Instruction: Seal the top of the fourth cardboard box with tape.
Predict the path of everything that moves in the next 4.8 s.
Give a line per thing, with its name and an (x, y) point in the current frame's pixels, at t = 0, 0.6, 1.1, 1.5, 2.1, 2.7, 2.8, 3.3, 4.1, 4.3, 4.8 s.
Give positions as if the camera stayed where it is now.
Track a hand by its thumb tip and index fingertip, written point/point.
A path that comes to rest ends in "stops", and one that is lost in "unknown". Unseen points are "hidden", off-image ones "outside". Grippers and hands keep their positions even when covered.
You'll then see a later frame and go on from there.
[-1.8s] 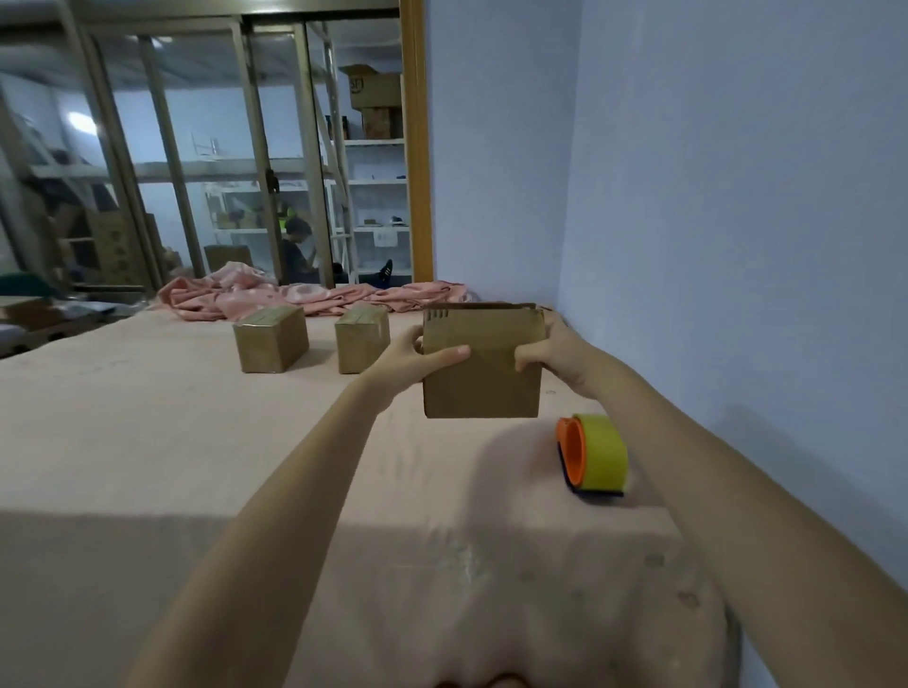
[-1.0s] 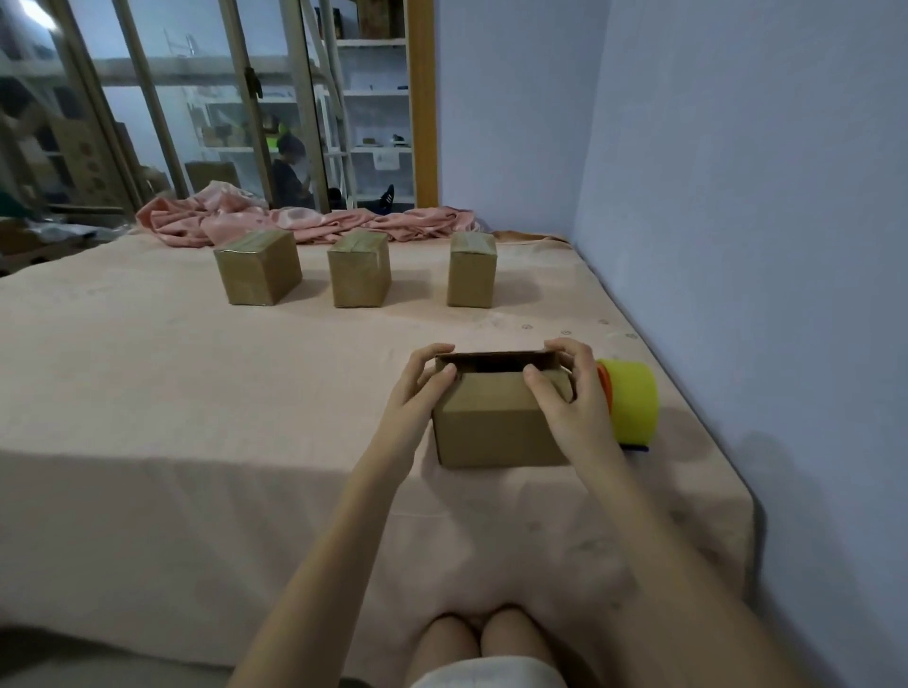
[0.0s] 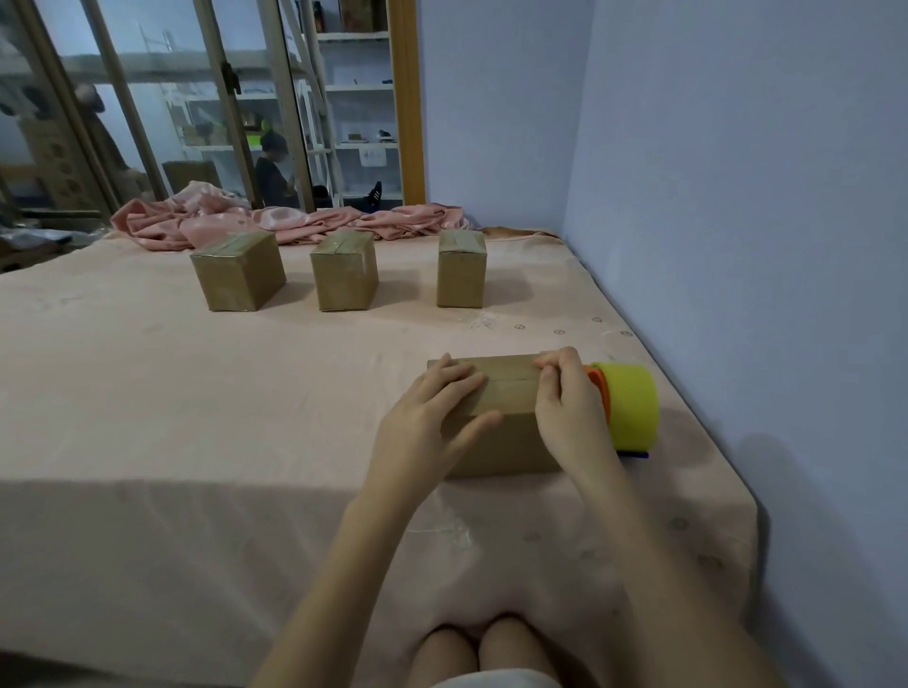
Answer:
brown cardboard box: (499, 414) (503, 412) (503, 410) (540, 402) (549, 402) stops
blue and orange tape dispenser with yellow roll: (623, 409) (623, 409) (610, 381) (654, 271) (605, 309) (600, 305) (596, 304) (580, 288) (567, 312) stops
left hand: (498, 412)/(480, 375) (493, 393)/(480, 359) (490, 390)/(480, 362) (516, 374)/(517, 360) (500, 323)/(528, 338) (504, 303)/(525, 325) (503, 303)/(526, 328) (485, 309)/(500, 317) (471, 329)/(485, 353) (466, 338)/(482, 356) (473, 323)/(481, 352)
right hand: (550, 361)/(537, 362) (596, 470)/(620, 422) (595, 433)/(612, 409) (699, 217)/(685, 214) (670, 273)/(652, 279) (662, 275)/(647, 283) (660, 272)/(646, 283) (567, 255)/(604, 252) (562, 279)/(581, 281) (561, 276)/(585, 278) (572, 276)/(597, 280)

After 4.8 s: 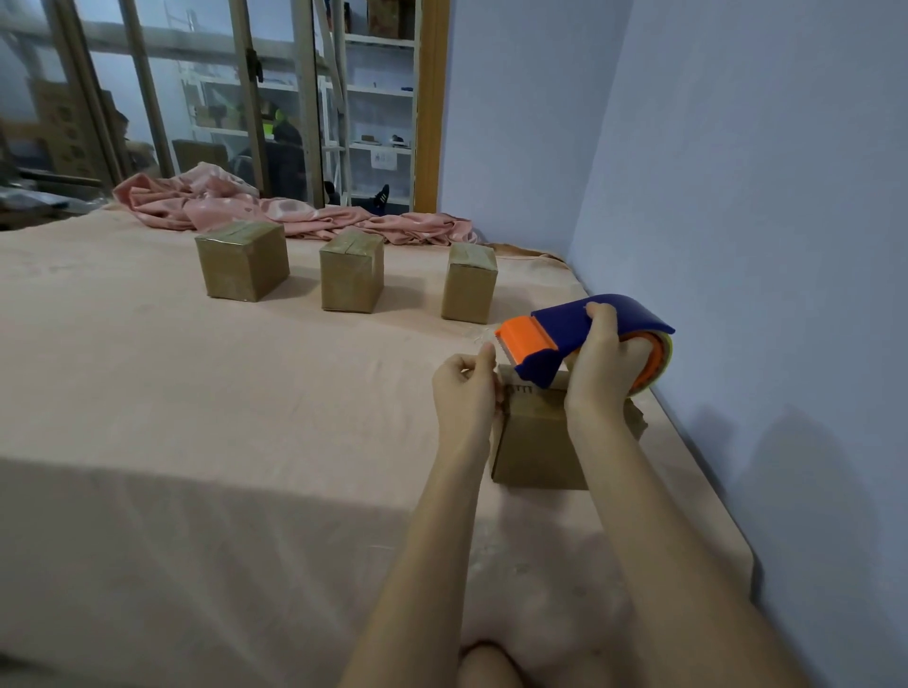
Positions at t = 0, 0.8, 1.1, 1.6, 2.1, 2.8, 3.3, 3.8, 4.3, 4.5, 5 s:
brown cardboard box: (550, 431) (550, 431) (546, 436) (550, 436) (548, 430) (566, 431) (569, 430) (549, 431) (503, 432) stops
blue and orange tape dispenser with yellow roll: (587, 340) (572, 346) (571, 344) (569, 344) (561, 338) (592, 336) (635, 326) (601, 327) (552, 328) (554, 330) (567, 339)
left hand: (486, 341)/(492, 372) (483, 385)/(487, 402) (481, 388)/(480, 424) (538, 420)/(509, 379) (537, 410)/(517, 371) (546, 416)/(501, 358) (547, 418)/(493, 357) (523, 416)/(475, 355) (482, 409)/(460, 362) (518, 432)/(467, 353) (519, 437)/(467, 361)
right hand: (592, 306)/(614, 312) (570, 310)/(596, 313) (568, 309)/(594, 313) (567, 308)/(591, 308) (543, 304)/(572, 304) (582, 302)/(595, 301) (602, 302)/(630, 295) (550, 313)/(586, 297) (490, 327)/(537, 301) (492, 325)/(540, 297) (532, 321)/(560, 307)

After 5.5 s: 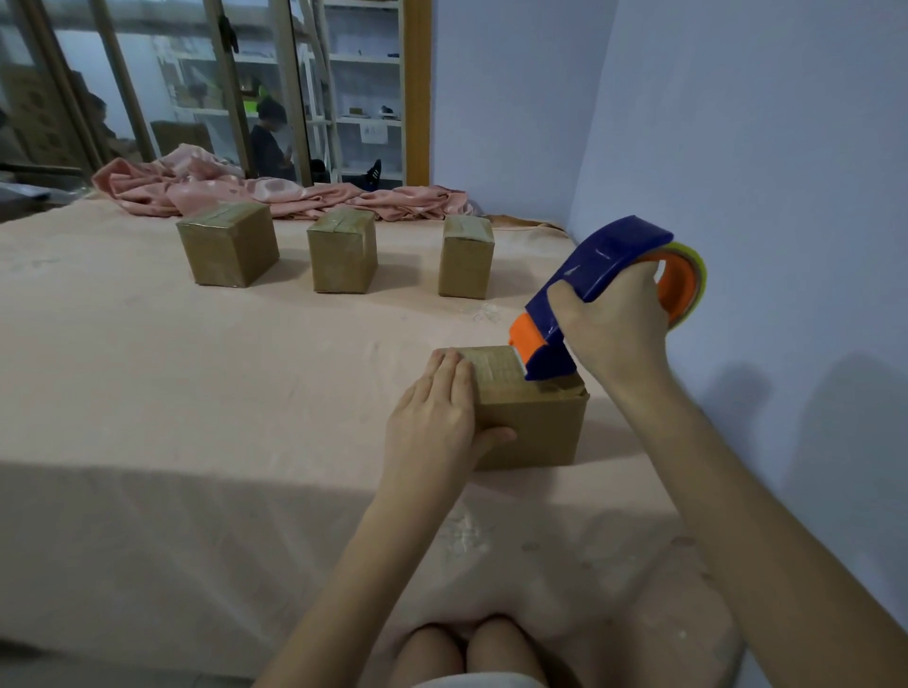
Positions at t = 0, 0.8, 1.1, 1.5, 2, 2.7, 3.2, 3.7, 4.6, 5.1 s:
brown cardboard box: (511, 406) (506, 407) (458, 406) stops
blue and orange tape dispenser with yellow roll: (609, 291) (598, 301) (542, 297) (555, 302) (569, 308) (574, 344) (613, 298) (596, 294) (611, 324) (708, 321)
left hand: (519, 421)/(465, 347) (553, 418)/(501, 330) (500, 407)/(457, 321) (526, 415)/(457, 322) (521, 417)/(455, 326) (521, 414)/(460, 322) (522, 416)/(465, 323) (522, 414)/(468, 313) (544, 406)/(497, 328) (544, 408)/(499, 327)
right hand: (550, 287)/(592, 254) (530, 300)/(585, 262) (476, 295)/(521, 268) (492, 291)/(545, 262) (540, 284)/(562, 272) (564, 308)/(585, 310) (571, 278)/(623, 258) (540, 284)/(587, 256) (592, 299)/(601, 296) (660, 300)/(667, 290)

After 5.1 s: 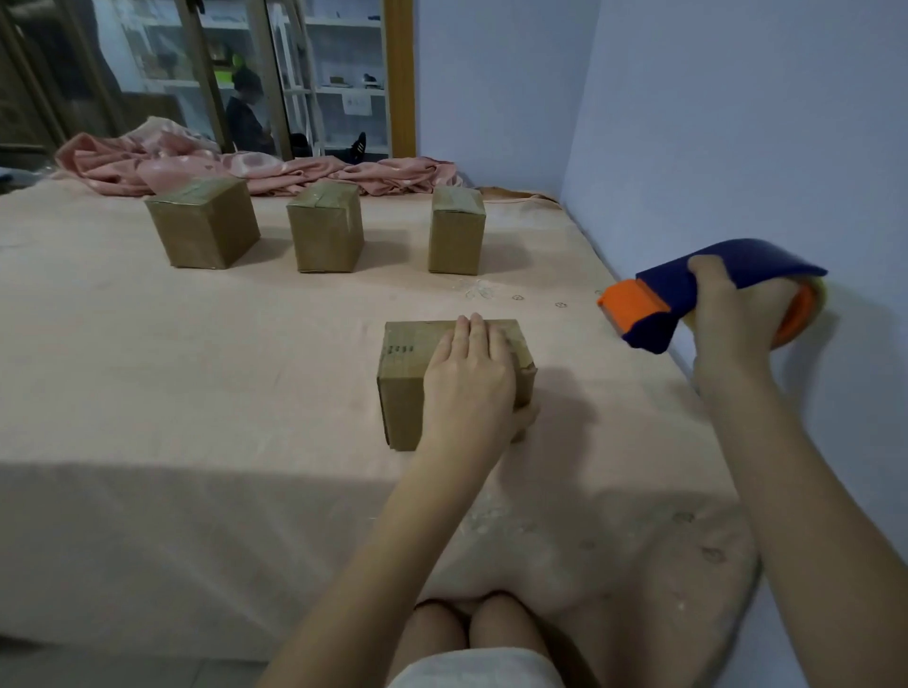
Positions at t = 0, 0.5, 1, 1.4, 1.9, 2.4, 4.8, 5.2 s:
blue and orange tape dispenser with yellow roll: (712, 291) (710, 248) (688, 237) (669, 253) (674, 309) (638, 268) (619, 375) (619, 375)
left hand: (541, 387)/(492, 303) (557, 380)/(502, 315) (554, 382)/(516, 296) (544, 376)/(515, 295) (541, 375)/(515, 293) (551, 373)/(538, 302) (525, 402)/(512, 291) (518, 372)/(509, 294)
right hand: (661, 270)/(669, 260) (654, 226)/(704, 204) (610, 227)/(661, 198) (600, 246)/(646, 229) (614, 301)/(654, 292) (607, 316)/(636, 315) (542, 381)/(538, 340) (532, 351)/(517, 343)

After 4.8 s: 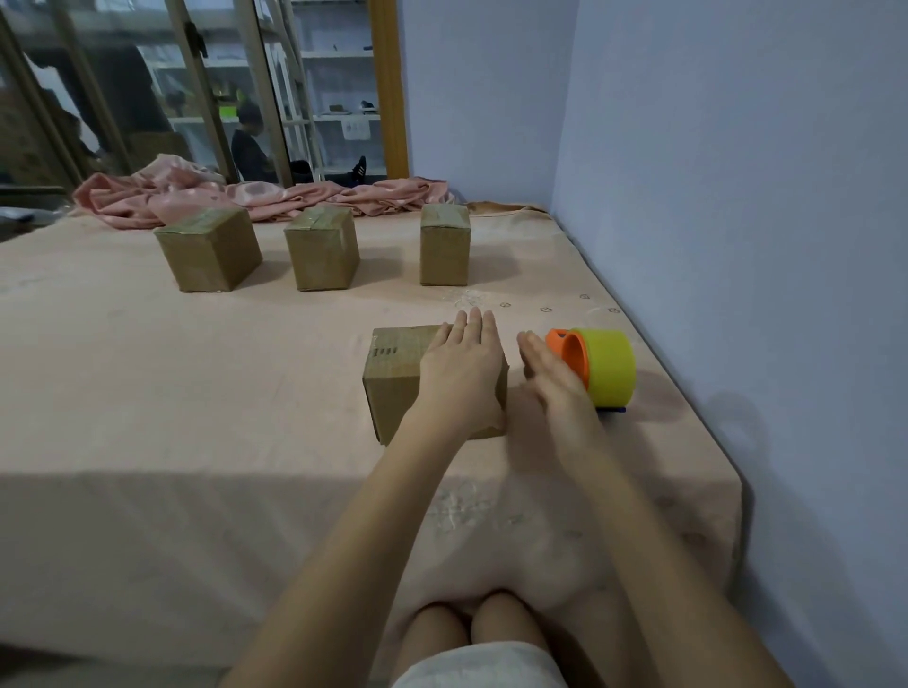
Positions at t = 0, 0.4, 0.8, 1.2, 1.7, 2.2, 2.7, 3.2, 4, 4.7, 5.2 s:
brown cardboard box: (433, 382) (435, 382) (441, 382) (447, 376) (493, 363) stops
blue and orange tape dispenser with yellow roll: (593, 369) (593, 369) (593, 369) (593, 369) (593, 369) (593, 369) (634, 302) (664, 308) (612, 354) (605, 317) (589, 269)
left hand: (505, 399)/(488, 297) (498, 371)/(486, 299) (429, 297)/(405, 245) (389, 335)/(409, 338) (498, 390)/(458, 335) (505, 387)/(459, 328) (625, 421)/(553, 306) (625, 395)/(581, 288) (496, 366)/(524, 382) (428, 347)/(452, 383) (426, 324)/(440, 360)
right hand: (521, 379)/(518, 341) (511, 351)/(499, 345) (543, 375)/(528, 373) (453, 416)/(477, 383) (521, 391)/(524, 348) (581, 423)/(598, 394) (633, 307)/(648, 285) (578, 342)/(611, 300) (647, 316)/(647, 318) (605, 270)/(670, 285) (516, 255)/(591, 214)

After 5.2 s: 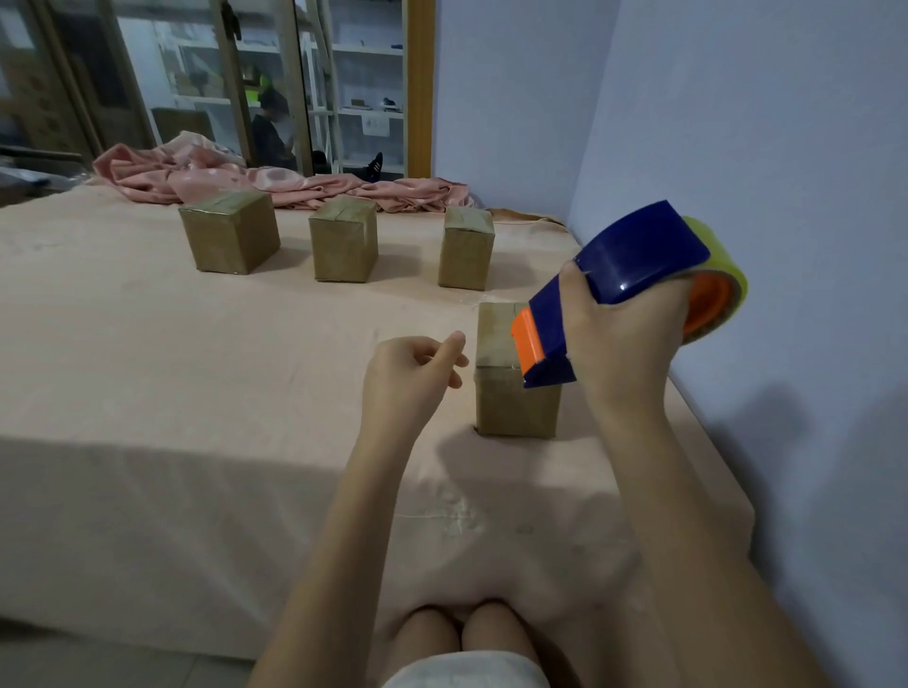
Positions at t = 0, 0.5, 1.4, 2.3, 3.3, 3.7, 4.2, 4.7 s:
blue and orange tape dispenser with yellow roll: (629, 287) (598, 284) (596, 285) (619, 301) (711, 313) (671, 328) (664, 341) (658, 355)
left hand: (455, 326)/(467, 364) (453, 334)/(462, 372) (467, 353)/(452, 332) (492, 398)/(502, 368) (495, 407)/(499, 372) (522, 409)/(527, 359) (556, 391)/(550, 343) (563, 389)/(574, 328)
right hand: (559, 266)/(638, 231) (525, 274)/(589, 235) (531, 274)/(584, 241) (571, 276)/(621, 256) (671, 283)/(709, 276) (624, 303)/(676, 288) (627, 310)/(671, 304) (611, 333)/(645, 329)

